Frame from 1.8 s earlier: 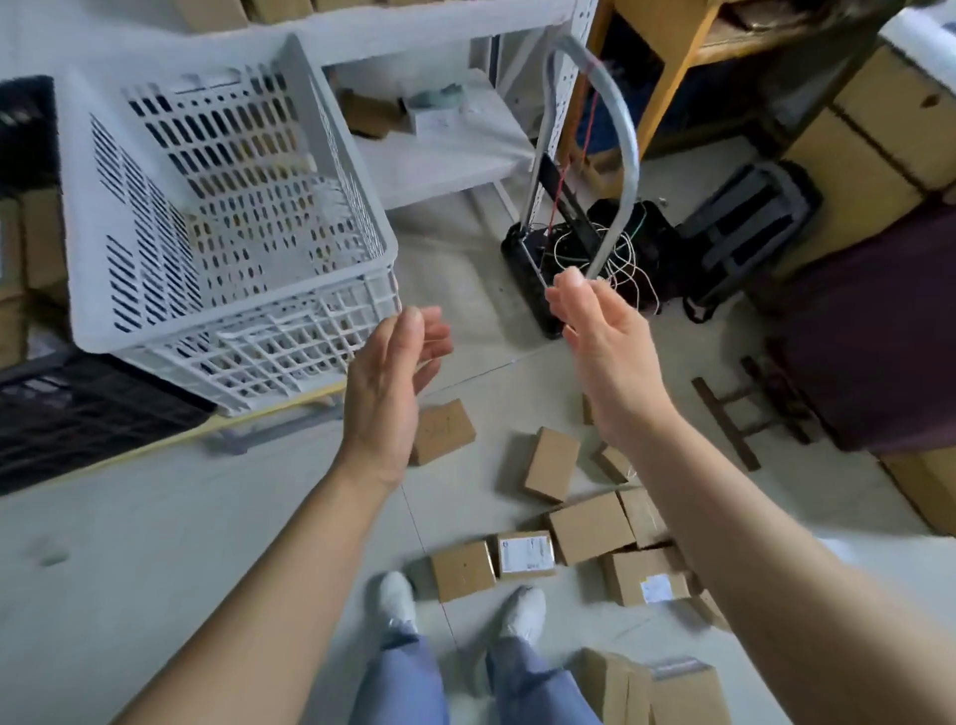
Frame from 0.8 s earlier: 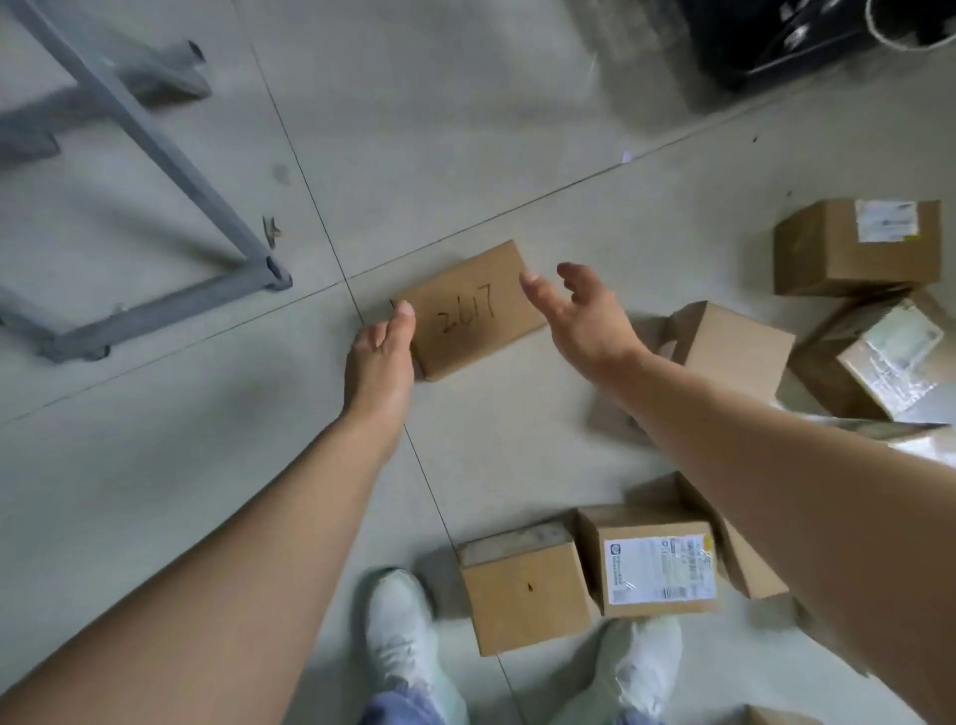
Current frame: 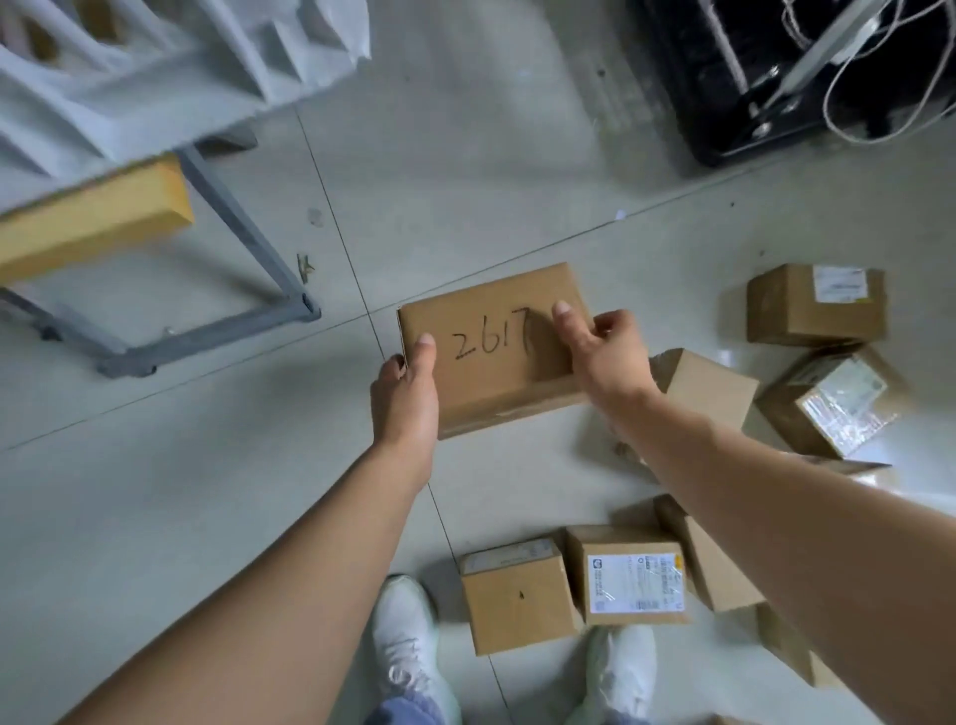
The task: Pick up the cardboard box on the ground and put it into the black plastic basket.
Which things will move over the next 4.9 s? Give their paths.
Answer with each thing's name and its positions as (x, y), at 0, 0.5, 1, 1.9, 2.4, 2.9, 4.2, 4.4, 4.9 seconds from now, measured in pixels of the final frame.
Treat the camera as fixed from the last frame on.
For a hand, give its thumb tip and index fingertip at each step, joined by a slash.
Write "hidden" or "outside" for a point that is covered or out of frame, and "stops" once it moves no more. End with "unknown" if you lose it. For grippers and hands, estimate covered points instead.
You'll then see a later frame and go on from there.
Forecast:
cardboard box marked 2617: (496, 347) hidden hidden hidden hidden hidden outside outside outside

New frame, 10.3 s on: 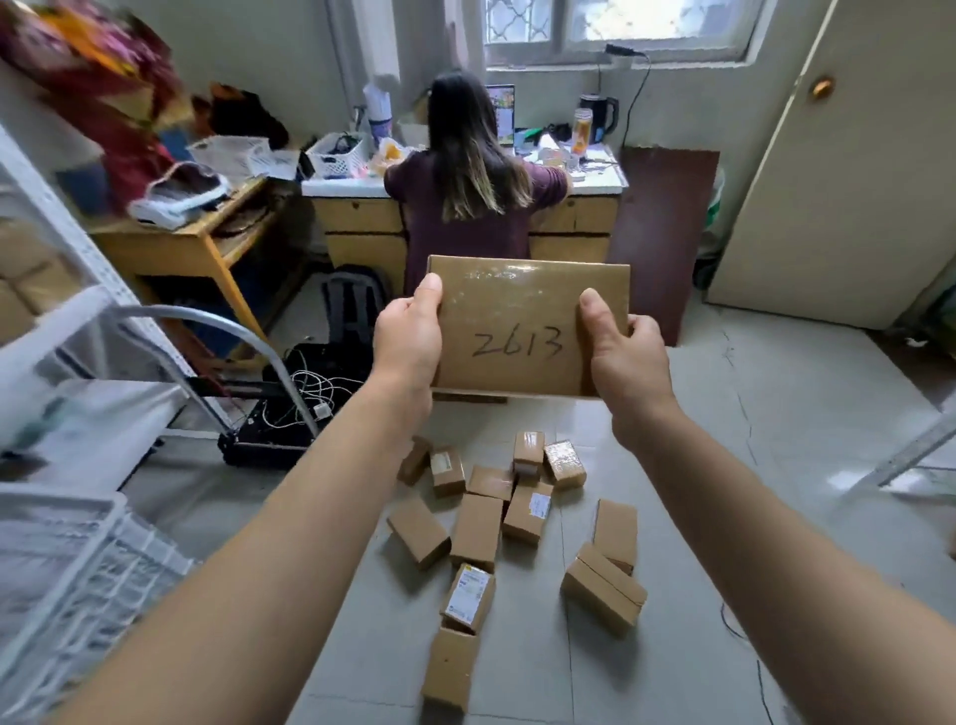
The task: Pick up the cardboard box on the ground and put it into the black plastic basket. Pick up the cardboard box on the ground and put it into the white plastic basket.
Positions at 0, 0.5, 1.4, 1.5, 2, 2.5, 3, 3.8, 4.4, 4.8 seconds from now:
cardboard box marked 2613: (523, 327) (134, 422) hidden hidden outside outside outside outside stops
left hand: (428, 271)/(449, 299) outside unknown
right hand: (591, 286)/(608, 308) (209, 317)/(248, 348) unknown

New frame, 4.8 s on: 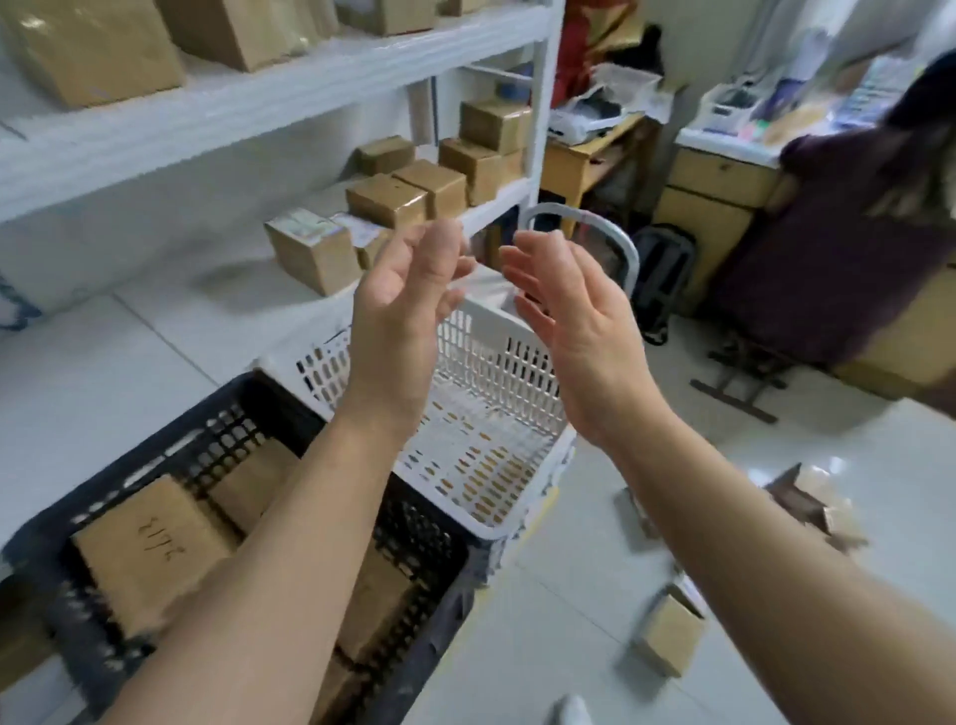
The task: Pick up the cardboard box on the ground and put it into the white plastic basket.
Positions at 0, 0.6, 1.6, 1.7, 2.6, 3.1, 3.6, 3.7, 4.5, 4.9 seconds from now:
cardboard box marked 2615: hidden (875, 681) (875, 681) (875, 681) (883, 682) (936, 682) outside outside outside (902, 380)
left hand: (450, 225)/(474, 235) outside outside outside (873, 643)/(842, 625) (928, 642)/(912, 639) outside outside outside (801, 381)/(829, 387)
right hand: (533, 230)/(501, 242) outside outside outside (937, 715)/outside outside outside outside outside outside/(931, 321)

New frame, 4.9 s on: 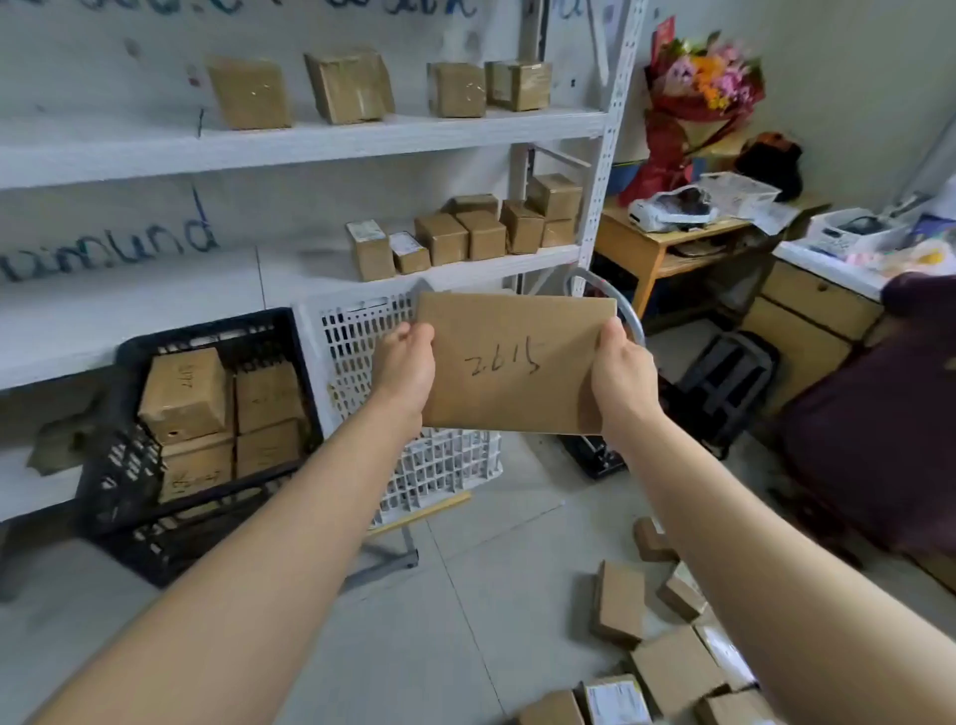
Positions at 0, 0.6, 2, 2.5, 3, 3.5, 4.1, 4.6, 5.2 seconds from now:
cardboard box marked 2615: (515, 363) (222, 334) (241, 371) stops
left hand: (423, 330)/(439, 340) (120, 326)/(144, 330) (204, 395)/(210, 400) (214, 384)/(225, 394) (155, 325)/(163, 330) (166, 186)/(190, 202) (406, 220)/(431, 243) (713, 431)/(745, 477) (852, 487)/(871, 530)
right hand: (617, 315)/(590, 344) (285, 268)/(283, 297) (227, 325)/(228, 329) (247, 336)/(240, 330) (186, 285)/(196, 294) (220, 185)/(213, 202) (466, 252)/(454, 265) (911, 594)/(844, 560) outside

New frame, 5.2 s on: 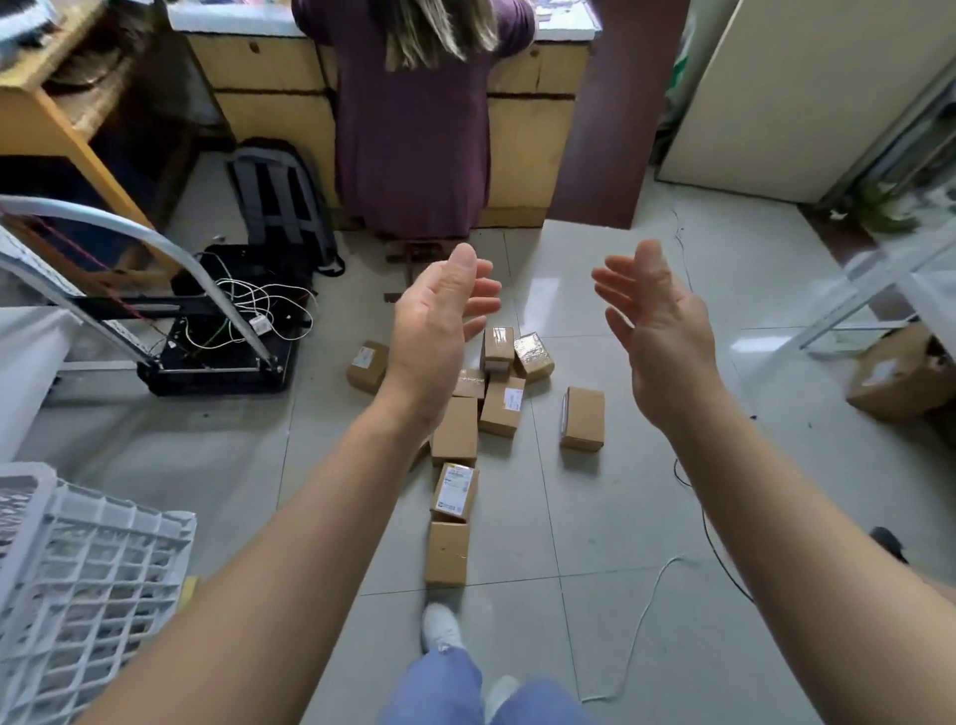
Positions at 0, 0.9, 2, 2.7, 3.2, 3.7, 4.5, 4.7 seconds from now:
cardboard box with white shipping label: (583, 419) (583, 419) (582, 417) (550, 347) (446, 297) (230, 333) outside outside
left hand: (459, 250)/(495, 272) (599, 272)/(613, 284) (571, 424)/(572, 434) (514, 346)/(525, 354) (367, 291)/(383, 318) (30, 351)/(113, 386) outside outside
right hand: (643, 241)/(601, 261) (642, 258)/(634, 279) (576, 398)/(587, 397) (560, 321)/(567, 328) (470, 255)/(474, 261) (261, 214)/(288, 257) outside outside

